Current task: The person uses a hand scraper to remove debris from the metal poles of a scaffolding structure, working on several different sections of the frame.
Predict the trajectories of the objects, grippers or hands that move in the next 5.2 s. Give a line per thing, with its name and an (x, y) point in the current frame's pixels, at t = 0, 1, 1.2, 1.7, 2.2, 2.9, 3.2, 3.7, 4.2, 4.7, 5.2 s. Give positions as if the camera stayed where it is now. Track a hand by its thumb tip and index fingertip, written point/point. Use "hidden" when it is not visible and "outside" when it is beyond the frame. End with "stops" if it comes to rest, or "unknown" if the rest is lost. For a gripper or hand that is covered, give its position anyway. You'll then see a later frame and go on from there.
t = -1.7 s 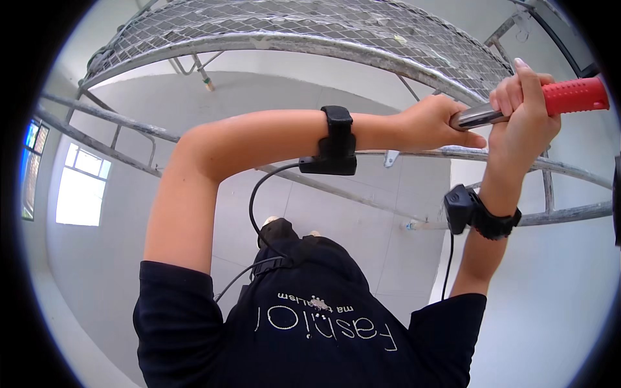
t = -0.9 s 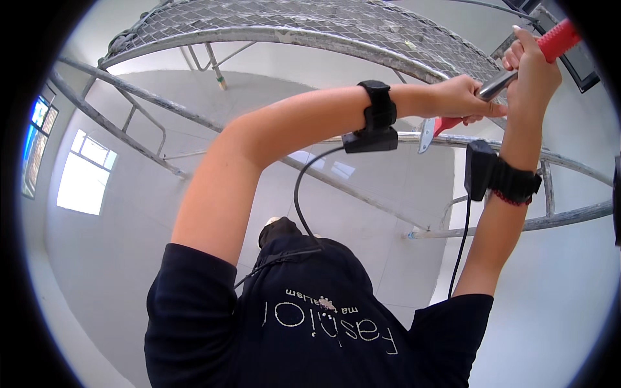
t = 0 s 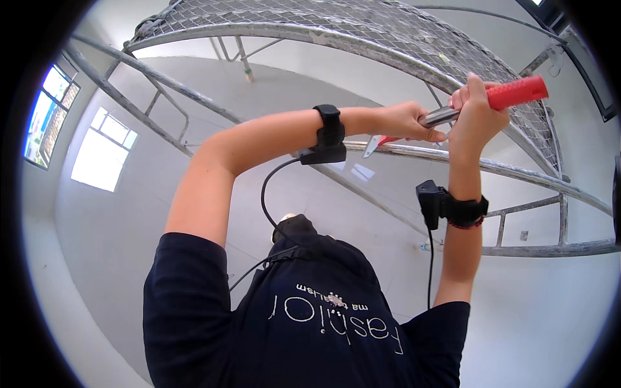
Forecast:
metal hand scraper with red grip: (437, 117) (424, 124) (441, 136) (415, 136) (428, 130) (440, 114) (412, 107) (407, 100) (383, 113) (402, 128) (402, 126)
left hand: (446, 142)/(420, 139) (436, 150)/(416, 148) (452, 163)/(427, 152) (426, 163)/(405, 152) (432, 167)/(425, 164) (452, 148)/(442, 149) (430, 141)/(419, 142) (426, 134)/(417, 137) (386, 134)/(375, 133) (412, 151)/(396, 147) (419, 146)/(403, 142)
right hand: (470, 70)/(480, 80) (445, 68)/(460, 87) (467, 84)/(482, 101) (447, 93)/(462, 117) (457, 89)/(476, 110) (466, 64)/(478, 72) (427, 53)/(441, 63) (407, 37)/(420, 36) (409, 70)/(417, 80) (423, 82)/(438, 99) (426, 84)/(442, 102)

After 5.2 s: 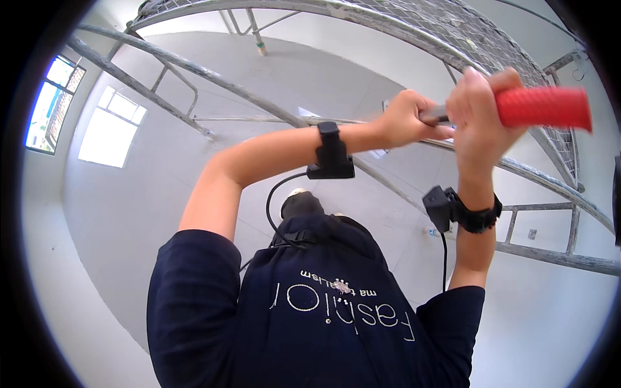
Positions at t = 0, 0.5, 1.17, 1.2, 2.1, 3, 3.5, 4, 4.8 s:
metal hand scraper with red grip: (434, 115) (449, 126) (477, 102) (477, 99) (366, 84) (567, 158) (537, 134) (575, 150) (576, 140)
left hand: (448, 138)/(431, 131) (457, 142)/(438, 134) (478, 120)/(465, 121) (479, 116)/(467, 116) (379, 93)/(366, 104) (556, 165)/(549, 153) (535, 160)/(517, 136) (556, 159)/(547, 147) (564, 155)/(553, 143)
right hand: (468, 74)/(484, 98) (492, 93)/(508, 120) (509, 48)/(531, 74) (507, 40)/(529, 64) (361, 31)/(378, 39) unknown

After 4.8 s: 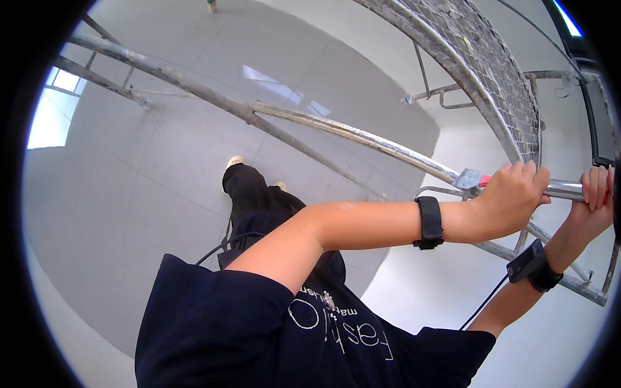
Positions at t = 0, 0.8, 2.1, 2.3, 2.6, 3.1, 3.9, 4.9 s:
metal hand scraper with red grip: (557, 189) (560, 202) (566, 211) (582, 219) (557, 200) (564, 221) (565, 216) (532, 180)
left hand: (541, 200)/(534, 186) (537, 211)/(534, 193) (548, 220)/(544, 205) (566, 228)/(563, 216) (540, 205)/(535, 192) (545, 224)/(544, 210) (545, 218)/(541, 205) (514, 187)/(505, 176)
right hand: (609, 172)/(605, 196) (611, 199)/(607, 215) (617, 206)/(612, 222) unknown

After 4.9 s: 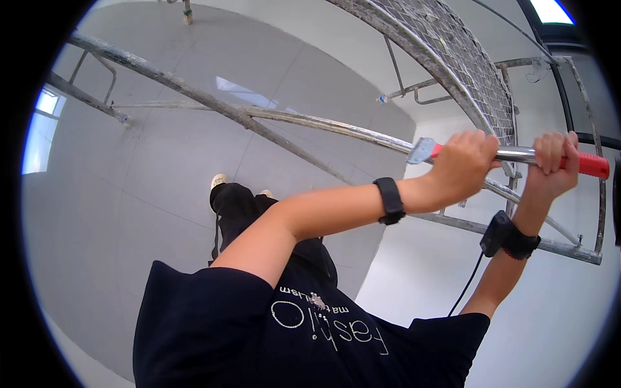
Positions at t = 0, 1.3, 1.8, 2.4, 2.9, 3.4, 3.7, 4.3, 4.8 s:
metal hand scraper with red grip: (508, 154) (468, 126) (446, 112) (369, 84) (338, 72) (430, 114) (496, 169) (445, 134) (492, 167)
left hand: (493, 163)/(485, 154) (451, 139)/(441, 130) (431, 129)/(420, 118) (362, 105)/(351, 93) (329, 94)/(318, 84) (414, 139)/(405, 119) (477, 183)/(474, 161) (434, 153)/(424, 134) (471, 180)/(466, 159)
right hand: (565, 139)/(564, 158) (521, 99)/(525, 119) (502, 77)/(508, 97) (420, 34)/(432, 54) (382, 19)/(391, 36) (504, 72)/(508, 92) (565, 167)/(562, 183) (517, 120)/(522, 137) (556, 163)/(557, 178)

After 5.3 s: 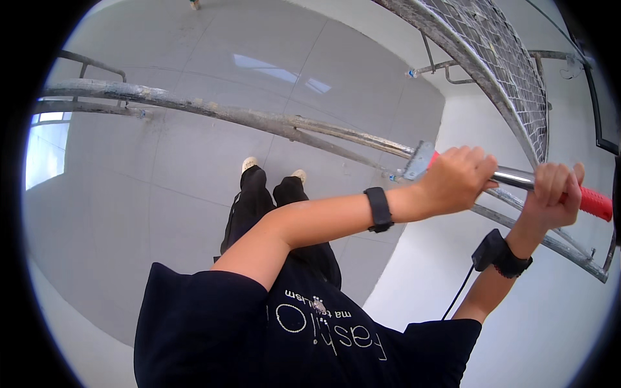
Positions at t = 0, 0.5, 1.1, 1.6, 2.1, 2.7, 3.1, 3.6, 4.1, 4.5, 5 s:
metal hand scraper with red grip: (506, 176) (499, 191) (519, 202) (513, 197) (482, 192) (468, 154) (460, 144) (468, 139) (461, 149) (437, 148) (479, 182)
left hand: (491, 185)/(486, 170) (481, 197)/(477, 178) (499, 204)/(498, 184) (492, 198)/(496, 181) (466, 194)/(471, 176) (455, 160)/(450, 145) (447, 150)/(441, 136) (459, 149)/(447, 134) (442, 154)/(433, 143) (424, 156)/(418, 142) (455, 181)/(454, 170)
right hand: (571, 180)/(569, 192) (560, 213)/(561, 220) (572, 220)/(571, 226) (567, 213)/(568, 219) (538, 225)/(541, 228) (534, 153)/(535, 166) (529, 129)/(532, 142) (540, 100)/(547, 123) (529, 138)/(533, 155) (512, 142)/(518, 157) (545, 194)/(549, 204)

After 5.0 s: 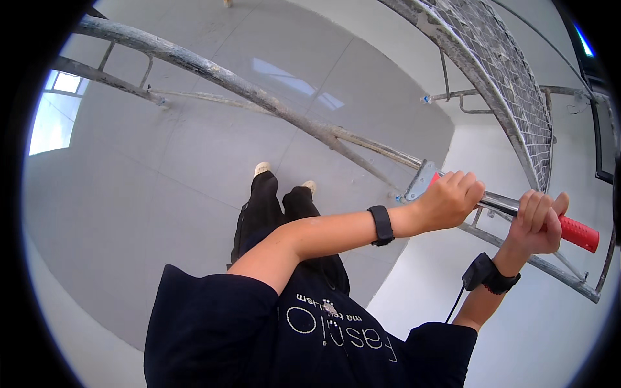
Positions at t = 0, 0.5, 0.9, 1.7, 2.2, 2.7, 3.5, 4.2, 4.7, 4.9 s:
metal hand scraper with red grip: (496, 202) (495, 210) (481, 199) (509, 212) (446, 151) (465, 161) (423, 131) (440, 138) (409, 126) (418, 137)
left hand: (473, 201)/(475, 191) (474, 209)/(478, 195) (463, 202)/(466, 185) (489, 216)/(496, 200) (428, 158)/(428, 147) (444, 165)/(440, 158) (422, 146)/(407, 136) (434, 159)/(427, 141) (405, 142)/(397, 123) (412, 153)/(402, 133)
right hand: (548, 212)/(551, 220) (544, 226)/(545, 231) (528, 219)/(532, 223) (556, 233)/(555, 239) (501, 144)/(504, 155) (517, 151)/(516, 170) (472, 114)/(478, 132) (498, 125)/(504, 141) (461, 109)/(471, 118) (470, 118)/(480, 127)

